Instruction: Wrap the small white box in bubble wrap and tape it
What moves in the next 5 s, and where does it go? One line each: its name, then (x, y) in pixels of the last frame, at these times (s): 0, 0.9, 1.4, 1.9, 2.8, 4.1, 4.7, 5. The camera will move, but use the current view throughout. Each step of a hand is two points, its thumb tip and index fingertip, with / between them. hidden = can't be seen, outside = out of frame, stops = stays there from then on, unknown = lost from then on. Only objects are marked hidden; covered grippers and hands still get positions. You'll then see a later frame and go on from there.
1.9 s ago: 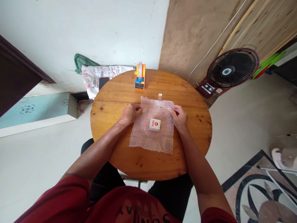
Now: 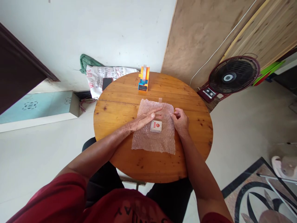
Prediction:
small white box with red logo: (156, 126) (156, 126) (156, 126) (156, 126) (157, 125) (186, 124) stops
pink bubble wrap sheet: (155, 126) (146, 126) (146, 126) (147, 126) (147, 126) (153, 125) stops
left hand: (156, 114)/(163, 110) (156, 115)/(165, 113) (154, 114)/(160, 116) (156, 126)/(164, 119) (151, 127)/(163, 121) (159, 141)/(164, 125) (157, 139)/(165, 126) (156, 125)/(160, 114)
right hand: (172, 114)/(174, 110) (159, 123)/(154, 120) (153, 116)/(151, 122) (157, 113)/(157, 119) (156, 118)/(156, 123) (187, 126)/(194, 116) (161, 112)/(160, 107) (161, 114)/(161, 108)

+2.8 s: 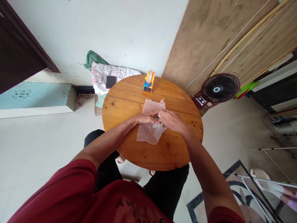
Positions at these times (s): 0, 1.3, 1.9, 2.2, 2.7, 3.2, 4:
small white box with red logo: (159, 123) (182, 123) stops
left hand: (155, 123)/(165, 119) (159, 136)/(164, 123) (158, 135)/(165, 124) (158, 122)/(161, 114) (156, 120)/(154, 108) (154, 120)/(156, 109) (153, 122)/(152, 107)
right hand: (160, 115)/(159, 120) (184, 124)/(189, 117) (162, 112)/(161, 108) (162, 113)/(162, 108) (162, 113)/(165, 107) stops

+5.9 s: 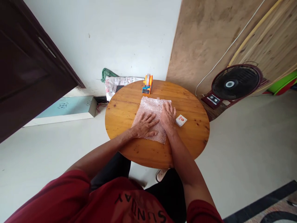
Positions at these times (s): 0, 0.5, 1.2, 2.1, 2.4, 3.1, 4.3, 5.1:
small white box with red logo: (181, 121) (181, 121) (181, 121) (181, 121) (179, 120) (144, 125) (160, 113) (153, 117)
left hand: (157, 134)/(159, 120) (154, 126)/(158, 116) (158, 125)/(158, 112) (160, 124)/(158, 112) (159, 124)/(157, 114) (155, 121)/(159, 114) (159, 124)/(155, 108) (148, 114)/(152, 107)
right hand: (164, 111)/(163, 105) (162, 112)/(164, 106) (163, 113)/(165, 106) (163, 112)/(164, 106) (175, 122)/(182, 110) (142, 124)/(141, 118) (158, 111)/(159, 109) (152, 123)/(152, 112)

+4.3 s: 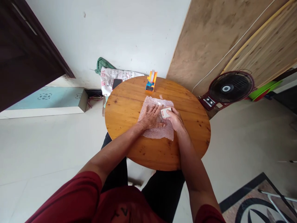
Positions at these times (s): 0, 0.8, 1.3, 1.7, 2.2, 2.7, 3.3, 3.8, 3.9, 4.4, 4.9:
small white box with red logo: (166, 113) (159, 117) stops
pink bubble wrap sheet: (157, 118) (154, 121) (155, 120) (155, 120) (154, 121) (153, 120) (153, 121) (154, 120) (154, 120) (156, 120) (161, 113)
left hand: (164, 124)/(160, 106) (153, 113)/(157, 106) stops
right hand: (166, 111)/(165, 108) (158, 123)/(158, 111) (159, 123)/(157, 114) (159, 123)/(157, 116) (159, 123)/(157, 115) (160, 124)/(157, 114) (160, 123)/(157, 115) (161, 123)/(158, 112) (161, 121)/(158, 112) (164, 114)/(160, 113) (174, 109)/(164, 111)

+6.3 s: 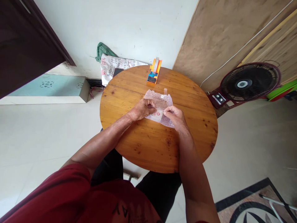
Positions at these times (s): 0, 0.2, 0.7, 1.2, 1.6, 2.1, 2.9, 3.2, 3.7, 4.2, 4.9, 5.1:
pink bubble wrap sheet: (159, 109) (159, 108) (158, 107) (156, 106) (155, 106) (156, 106) (161, 107) (163, 107) (163, 106) (164, 109) stops
left hand: (158, 112)/(154, 111) (158, 111)/(154, 110) (157, 111)/(156, 107) (149, 108)/(150, 101) (147, 104)/(142, 101) (146, 110)/(139, 102) (151, 108)/(150, 110) (157, 111)/(155, 113) (156, 114)/(155, 119) (159, 116)/(155, 117) (157, 116)/(162, 114) (157, 115)/(162, 113)
right hand: (163, 112)/(165, 113) (165, 110)/(165, 109) (158, 114)/(155, 115) (158, 114)/(155, 115) (158, 114)/(155, 115) (158, 114)/(155, 115) (158, 114)/(155, 115) (157, 114)/(156, 115) (159, 115)/(159, 112) (170, 116)/(170, 112) (171, 115)/(171, 119) (171, 115)/(172, 120)

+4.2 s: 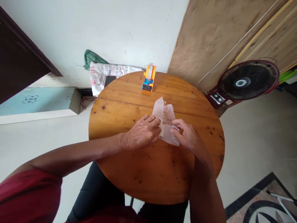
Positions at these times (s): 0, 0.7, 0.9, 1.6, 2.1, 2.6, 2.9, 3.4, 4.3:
pink bubble wrap sheet: (165, 122) (165, 120) (164, 122) (164, 121) (164, 121) (164, 122) (162, 120) stops
left hand: (159, 132)/(156, 133) (157, 132)/(163, 129) (157, 132)/(163, 129) (157, 133)/(163, 130) (157, 133)/(163, 129) (159, 134)/(164, 130) (160, 134)/(165, 131) (157, 133)/(168, 121) (163, 128)/(155, 129)
right hand: (172, 130)/(171, 124) (173, 128)/(174, 132) (173, 128)/(175, 134) (171, 126)/(172, 132) (169, 129)/(173, 134) (167, 126)/(170, 126) (166, 124)/(168, 123) (168, 128)/(167, 118) (168, 132)/(165, 116)

